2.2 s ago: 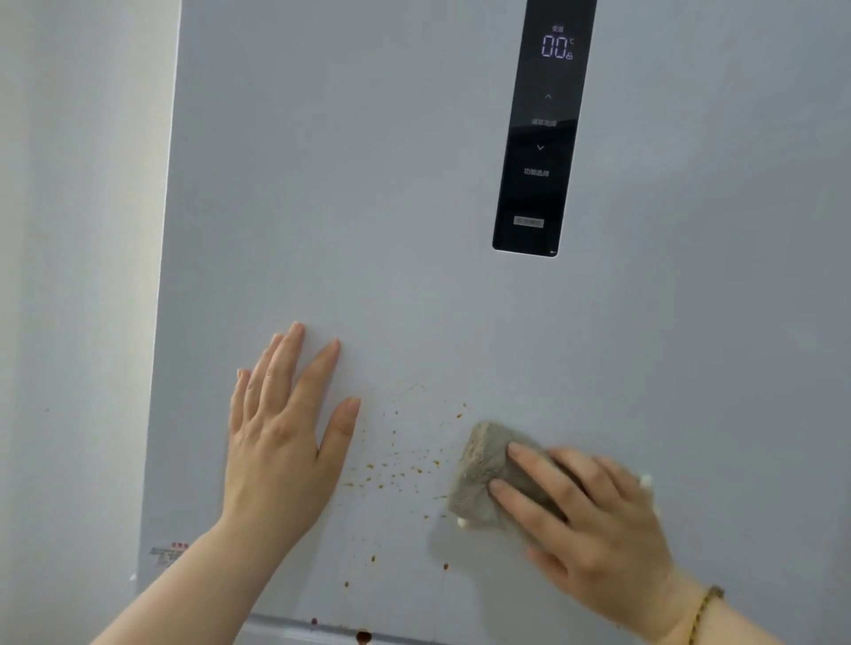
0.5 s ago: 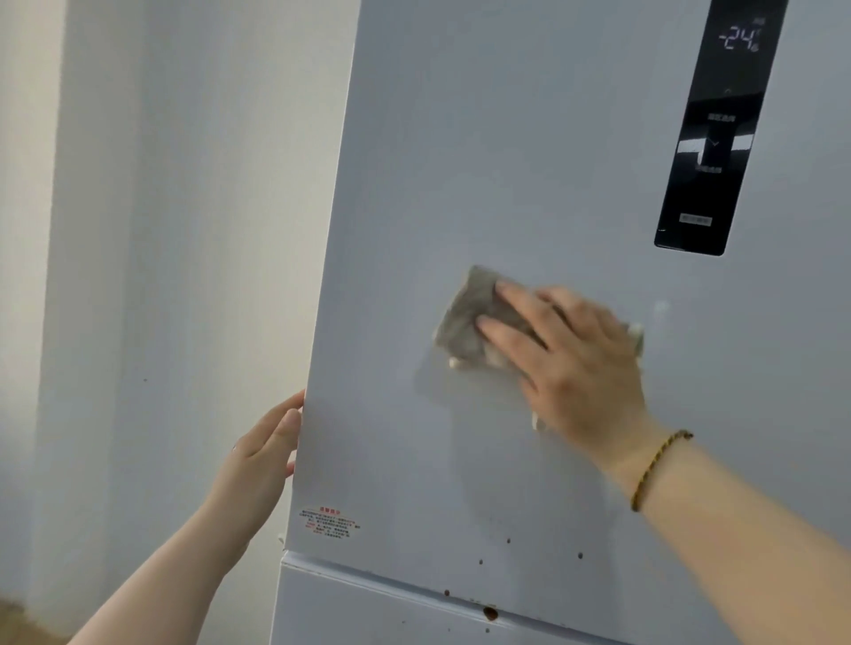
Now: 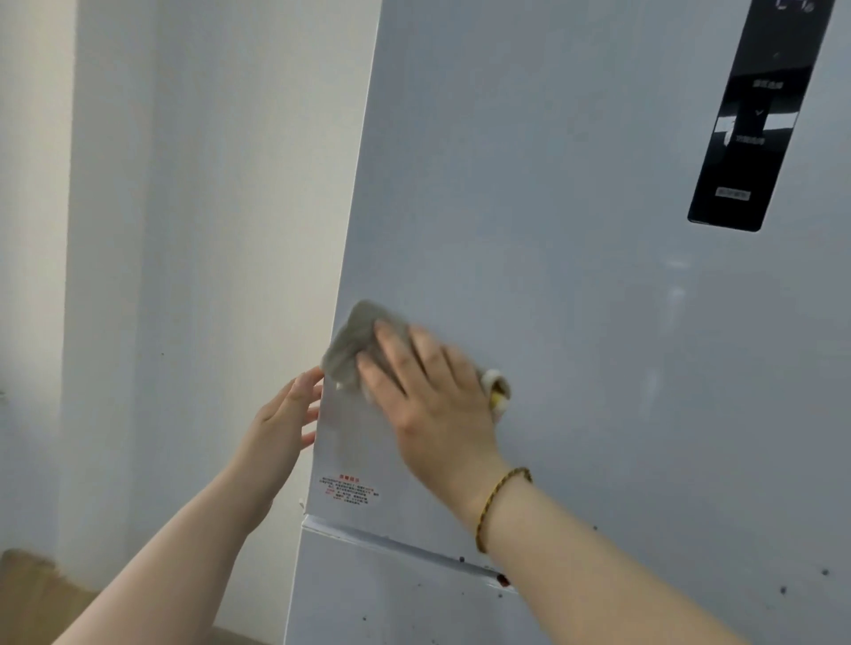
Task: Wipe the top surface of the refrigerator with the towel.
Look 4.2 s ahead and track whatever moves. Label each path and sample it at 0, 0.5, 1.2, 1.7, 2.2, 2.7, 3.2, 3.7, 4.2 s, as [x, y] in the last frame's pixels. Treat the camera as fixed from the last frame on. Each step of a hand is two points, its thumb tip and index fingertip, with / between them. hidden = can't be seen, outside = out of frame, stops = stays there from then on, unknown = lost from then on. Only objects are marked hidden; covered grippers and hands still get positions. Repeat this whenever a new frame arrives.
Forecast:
gray and yellow towel: [376, 352] [394, 497] [498, 542] [511, 565] [409, 544] [572, 589] [731, 641] [803, 547] [776, 488]
left hand: [308, 364]/[343, 355] [329, 389]/[327, 350] [335, 407]/[336, 355] [343, 430]/[324, 359] [340, 448]/[331, 368] [391, 463]/[380, 378] [595, 551]/[597, 472] [639, 551]/[630, 475] [601, 551]/[577, 468]
right hand: [395, 377]/[370, 344] [416, 486]/[392, 480] [531, 533]/[492, 527] [546, 576]/[498, 549] [437, 559]/[402, 532] [604, 594]/[554, 567] [775, 644]/[706, 609] outside/[810, 539] [818, 506]/[775, 470]

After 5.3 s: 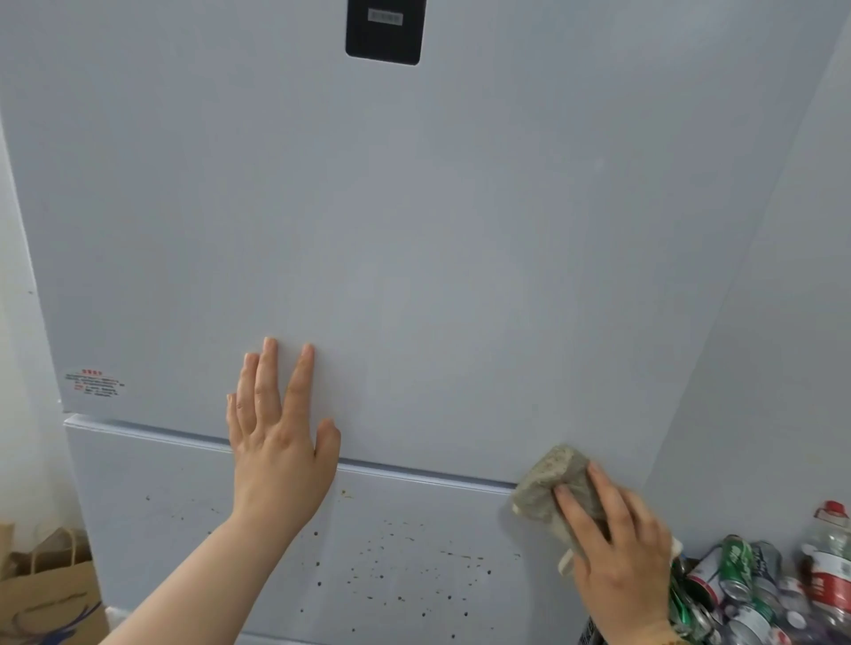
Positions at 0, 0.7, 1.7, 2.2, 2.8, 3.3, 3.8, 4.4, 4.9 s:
gray and yellow towel: [558, 495] [508, 497] [328, 429] [107, 468] [280, 483] [102, 495] [284, 376] [278, 349] [147, 337]
short gray refrigerator door: [372, 559] [372, 559] [355, 555] [325, 598] [290, 603] [284, 584] [281, 541] [127, 481] [127, 481]
left hand: [323, 418]/[304, 342] [230, 432]/[213, 368] [73, 423]/[82, 451] outside [14, 464]/[36, 475] [8, 469]/[38, 484] [70, 420]/[106, 430] [63, 341]/[44, 302] [46, 345]/[47, 306]
right hand: [587, 526]/[558, 473] [540, 530]/[513, 467] [338, 463]/[334, 403] [114, 516]/[115, 466] [281, 501]/[291, 464] [104, 525]/[106, 463] [295, 359]/[302, 297] [223, 393]/[271, 345] [169, 377]/[157, 334]

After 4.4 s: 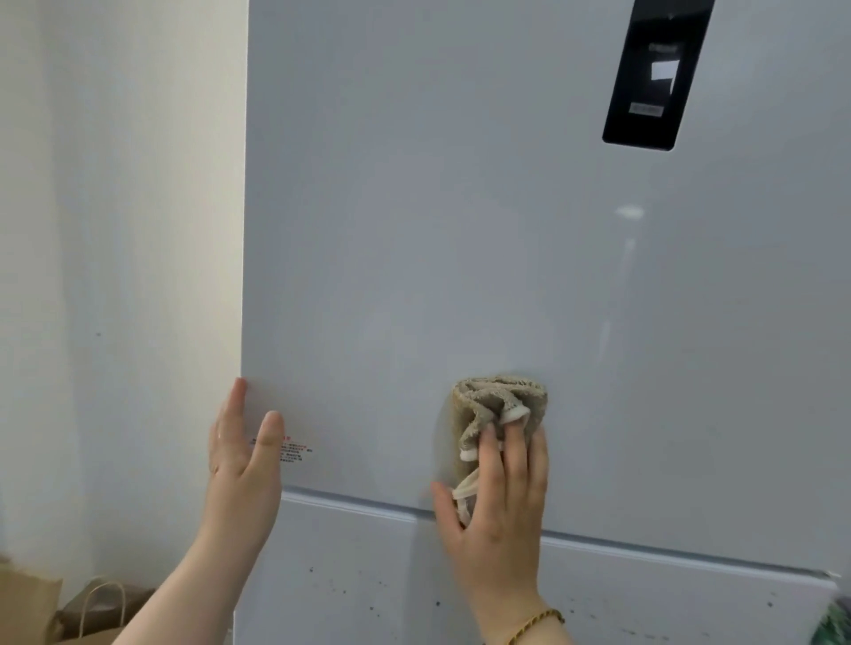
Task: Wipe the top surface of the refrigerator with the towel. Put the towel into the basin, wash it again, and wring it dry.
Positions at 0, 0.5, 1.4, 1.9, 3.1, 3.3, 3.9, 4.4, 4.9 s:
gray and yellow towel: [497, 419] [360, 406] [275, 466] [27, 644] hidden hidden hidden hidden hidden
left hand: [267, 408]/[239, 367] [252, 413]/[244, 371] [221, 409]/[223, 383] outside/[29, 585] unknown
right hand: [445, 466]/[488, 414] [386, 448]/[367, 402] [302, 484]/[275, 452] outside unknown

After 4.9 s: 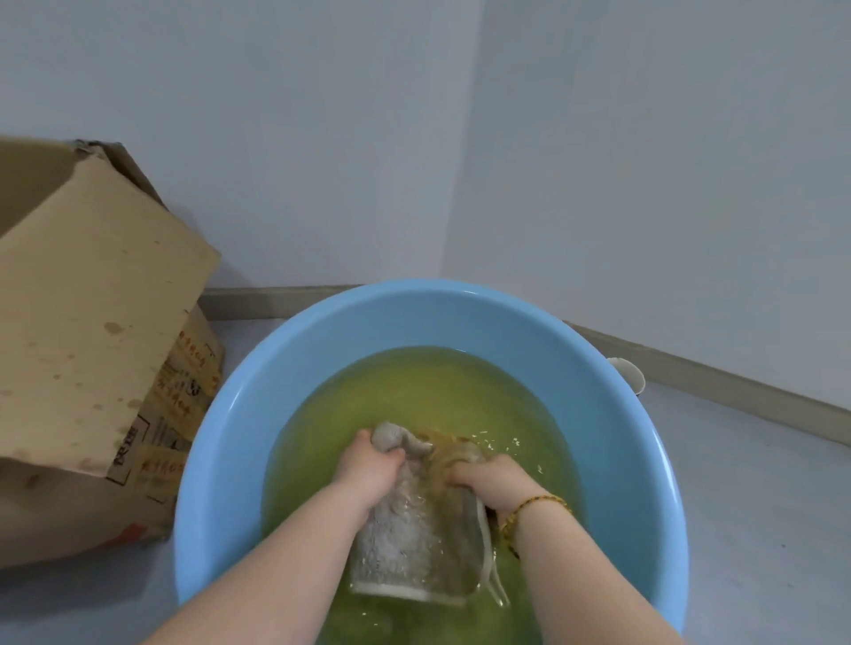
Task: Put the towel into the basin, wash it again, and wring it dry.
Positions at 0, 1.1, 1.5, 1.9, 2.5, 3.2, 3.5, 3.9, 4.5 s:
gray and yellow towel: [420, 521] [387, 509] [404, 531] [412, 513] [404, 426] [411, 432] [418, 468] [456, 471] [457, 466]
left hand: [398, 447]/[391, 440] [379, 367]/[412, 416] [402, 462]/[387, 458] [389, 461]/[394, 459] [404, 363]/[422, 369] [410, 363]/[440, 385] [424, 400]/[454, 422] [434, 501]/[437, 461] [464, 477]/[380, 384]
right hand: [444, 474]/[452, 477] [407, 409]/[421, 467] [430, 488]/[434, 460] [449, 462]/[440, 463] [420, 443]/[459, 378] [375, 473]/[429, 428] [466, 458]/[457, 442] [472, 448]/[449, 421] [476, 497]/[496, 490]

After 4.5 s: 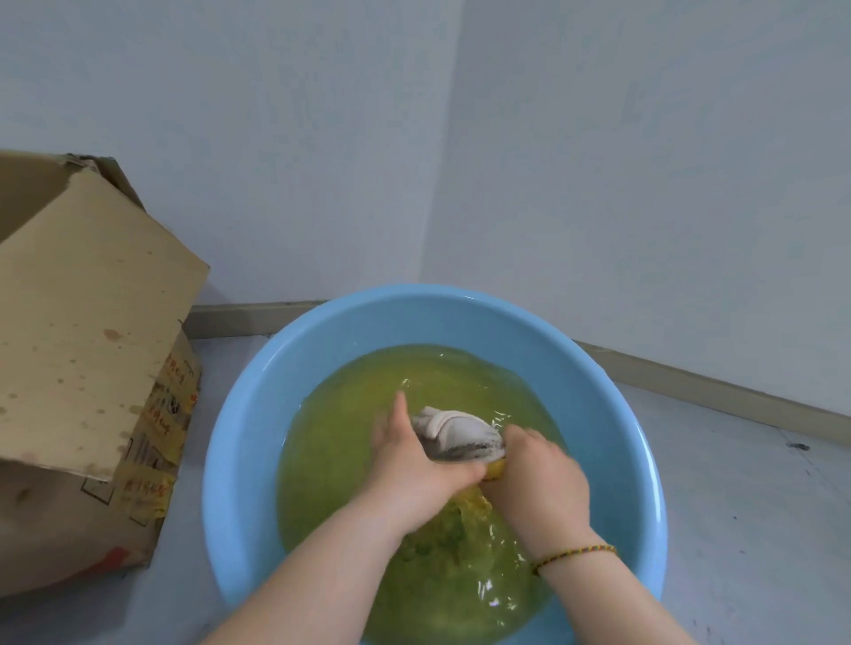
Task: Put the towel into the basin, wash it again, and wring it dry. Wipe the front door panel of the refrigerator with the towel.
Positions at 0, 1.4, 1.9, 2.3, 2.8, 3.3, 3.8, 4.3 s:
gray and yellow towel: [463, 443] [442, 452] [455, 404] [496, 376] hidden hidden hidden hidden
left hand: [472, 449]/[386, 374] [450, 403]/[452, 382] [464, 364]/[477, 364] [516, 344]/[514, 321] unknown
right hand: [479, 473]/[500, 459] [421, 510]/[450, 508] [421, 445]/[429, 417] [502, 341]/[504, 330] unknown

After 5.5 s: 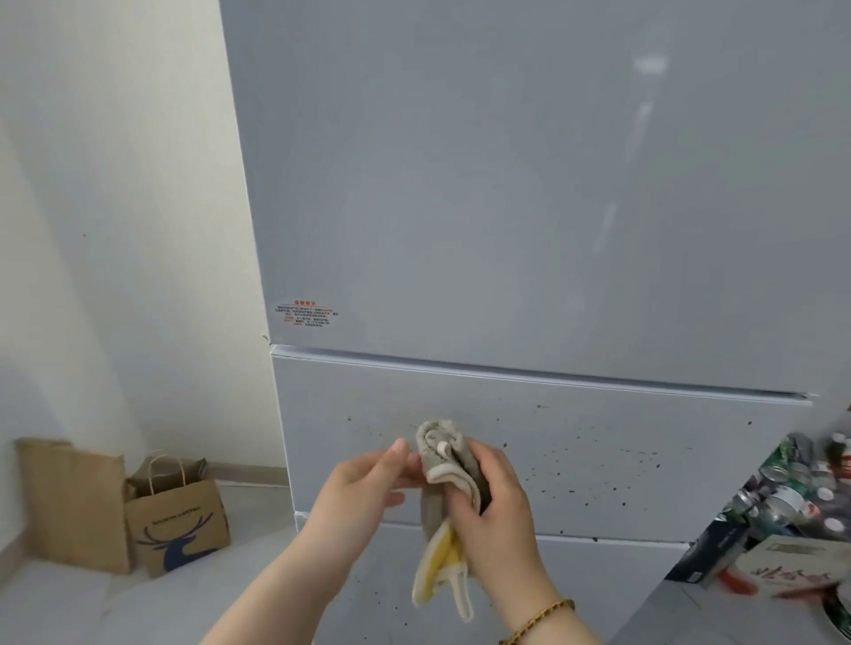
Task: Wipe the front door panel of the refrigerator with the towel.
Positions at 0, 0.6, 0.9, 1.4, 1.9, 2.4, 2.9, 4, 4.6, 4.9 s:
gray and yellow towel: [447, 505] [358, 444] [332, 417] [319, 409] [336, 437] [392, 511] [428, 468] [427, 493] [475, 499] [544, 422]
left hand: [401, 439]/[428, 457] [269, 362]/[280, 362] [271, 360]/[277, 366] [273, 361]/[277, 366] [277, 368]/[276, 363] [301, 416]/[275, 355] [343, 439]/[316, 375] [312, 450]/[303, 371] [409, 470]/[402, 390] [423, 450]/[411, 385]
right hand: [439, 469]/[442, 441] [356, 432]/[338, 419] [320, 416]/[299, 401] [313, 404]/[287, 395] [341, 419]/[314, 416] [394, 503]/[365, 502] [426, 458]/[395, 455] [417, 497]/[387, 489] [465, 487]/[441, 486] [565, 415]/[538, 398]

